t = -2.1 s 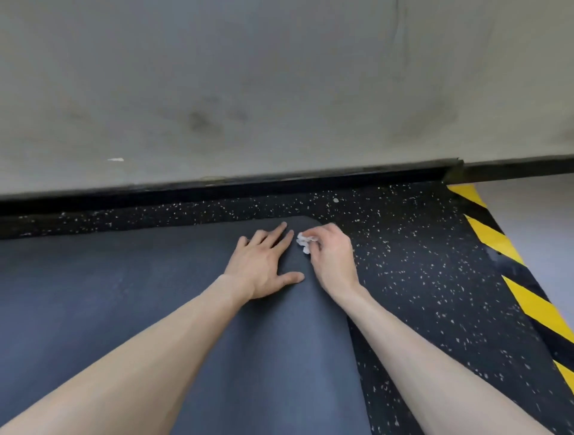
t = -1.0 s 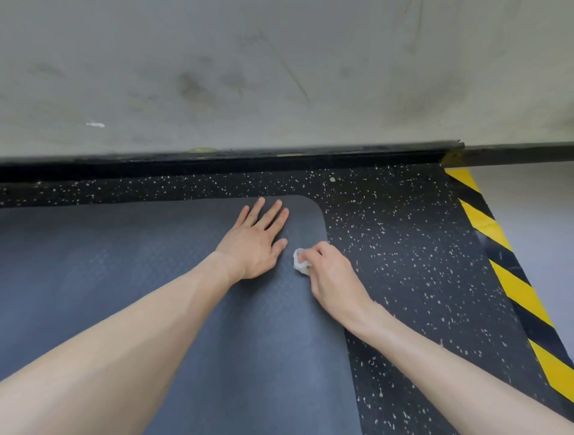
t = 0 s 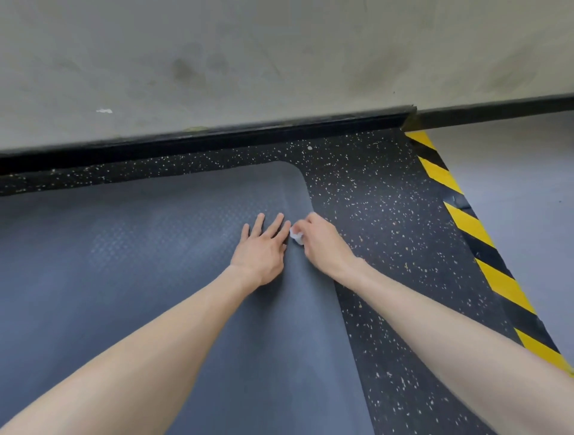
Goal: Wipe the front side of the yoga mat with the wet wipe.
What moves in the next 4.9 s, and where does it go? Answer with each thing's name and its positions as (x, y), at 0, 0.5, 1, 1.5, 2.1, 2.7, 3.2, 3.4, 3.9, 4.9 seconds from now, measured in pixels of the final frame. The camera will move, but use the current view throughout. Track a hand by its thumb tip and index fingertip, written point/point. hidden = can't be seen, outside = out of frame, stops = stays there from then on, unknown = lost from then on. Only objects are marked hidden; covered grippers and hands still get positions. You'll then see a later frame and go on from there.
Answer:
white wet wipe: (297, 235) (302, 235) (313, 286) (329, 364) (333, 369) (348, 404) (348, 419) outside outside outside
left hand: (282, 242)/(287, 218) (283, 277)/(284, 247) (298, 309)/(300, 274) (301, 320)/(299, 281) (311, 349)/(306, 301) (320, 376)/(319, 325) (326, 416)/(321, 356) (320, 410)/(321, 353) outside outside
right hand: (309, 236)/(300, 232) (314, 235)/(308, 228) (324, 288)/(317, 281) (346, 371)/(336, 371) (352, 383)/(336, 370) (372, 419)/(356, 408) (366, 434)/(353, 434) outside outside outside

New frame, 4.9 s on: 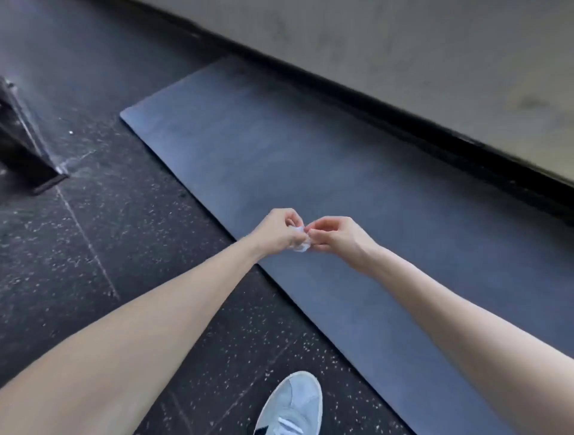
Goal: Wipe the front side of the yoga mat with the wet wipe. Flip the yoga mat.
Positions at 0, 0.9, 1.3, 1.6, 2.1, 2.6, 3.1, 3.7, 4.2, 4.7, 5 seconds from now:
gray yoga mat: (386, 224) (386, 224) (386, 224) (386, 224) (533, 327) outside outside hidden outside hidden hidden
white wet wipe: (301, 240) (201, 307) stops
left hand: (302, 238)/(300, 235) (375, 316)/(374, 299) outside outside outside outside outside outside outside outside unknown
right hand: (310, 235)/(307, 236) (383, 275)/(379, 286) outside outside outside outside unknown

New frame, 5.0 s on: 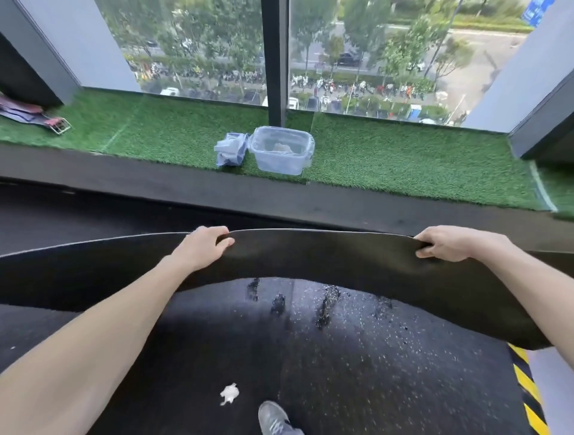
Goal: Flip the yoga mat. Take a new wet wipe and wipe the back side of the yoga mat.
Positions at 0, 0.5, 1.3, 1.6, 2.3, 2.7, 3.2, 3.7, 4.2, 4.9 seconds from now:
gray yoga mat: (291, 256) (286, 310) (297, 281) (300, 281) (306, 287) (306, 287) (260, 289) (264, 282) (269, 292) (269, 292)
left hand: (231, 240)/(227, 244) (242, 232)/(238, 236) (270, 229)/(267, 226) (288, 255)/(287, 240) (324, 308)/(321, 280) (296, 279)/(294, 267) (229, 308)/(206, 297) (222, 307)/(207, 296) (244, 303)/(230, 288) (242, 247)/(241, 246)
right hand: (417, 254)/(414, 253) (386, 251)/(385, 256) (359, 242)/(361, 242) (357, 250)/(360, 247) (347, 261)/(356, 252) (308, 276)/(312, 263) (235, 296)/(234, 269) (238, 298)/(243, 271) (262, 292)/(260, 271) (260, 250)/(262, 243)

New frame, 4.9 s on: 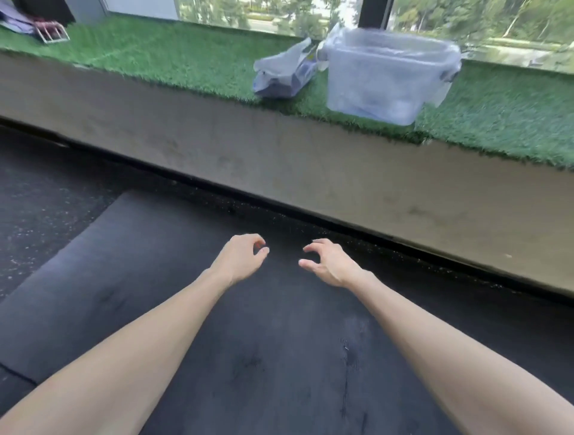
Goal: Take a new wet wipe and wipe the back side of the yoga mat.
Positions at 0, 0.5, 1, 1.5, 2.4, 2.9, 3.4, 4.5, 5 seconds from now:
white wet wipe: hidden hidden (289, 59) (267, 54) (18, 116) outside (35, 216) (35, 294) (37, 284)
left hand: (265, 249)/(265, 246) (274, 56)/(274, 64) (277, 63)/(278, 64) (260, 51)/(254, 56) (2, 68)/(39, 113) outside (17, 218)/(23, 207) outside outside
right hand: (301, 262)/(305, 250) (318, 78)/(317, 90) (319, 81)/(317, 94) (275, 29)/(276, 49) (58, 92)/(43, 97) outside (29, 204)/(38, 198) (25, 307)/(23, 301) (39, 289)/(39, 287)

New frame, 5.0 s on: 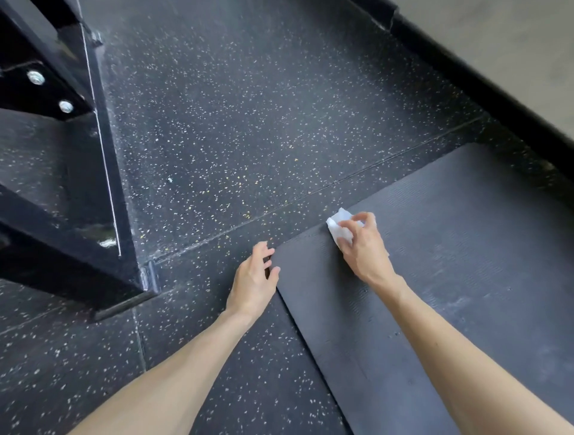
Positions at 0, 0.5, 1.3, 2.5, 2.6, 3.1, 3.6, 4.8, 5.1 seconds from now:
white wet wipe: (343, 227) (279, 256) (319, 228) (356, 209) (390, 186) (372, 196) (403, 186) (453, 144) (483, 152)
left hand: (273, 268)/(268, 244) (268, 272)/(257, 238) (274, 266)/(280, 236) (356, 231)/(348, 194) (366, 233)/(359, 200) (369, 249)/(360, 214) (398, 202)/(399, 181) (415, 205)/(400, 186) (415, 205)/(408, 184)
right hand: (343, 236)/(341, 231) (282, 269)/(277, 270) (335, 244)/(327, 245) (375, 219)/(370, 219) (411, 196)/(407, 199) (386, 213)/(383, 215) (405, 206)/(398, 205) (461, 158)/(451, 151) (501, 162)/(491, 161)

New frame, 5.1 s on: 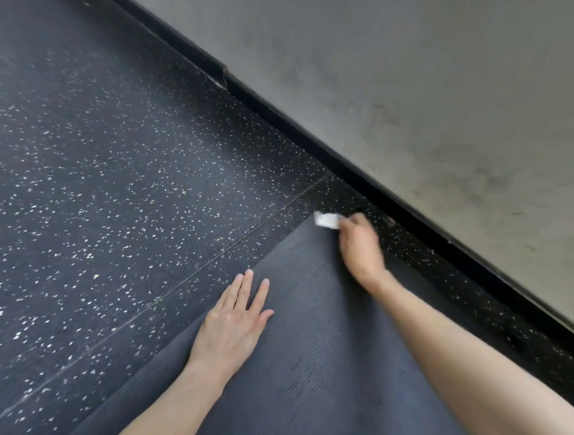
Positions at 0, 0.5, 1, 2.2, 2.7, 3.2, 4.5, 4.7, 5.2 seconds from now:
white wet wipe: (328, 221) (279, 270) (272, 288) (286, 306) (339, 270) (287, 319) outside (265, 339) outside
left hand: (264, 308)/(256, 277) (264, 305)/(254, 278) (262, 301)/(255, 279) (257, 305)/(258, 275) (220, 353)/(222, 316) (186, 381)/(193, 338) outside/(120, 394) outside/(112, 413) outside/(103, 431)
right hand: (346, 230)/(339, 228) (302, 286)/(294, 286) (295, 299)/(286, 298) (309, 318)/(307, 324) (355, 279)/(352, 284) (299, 322)/(303, 326) outside (286, 349)/(284, 362) outside

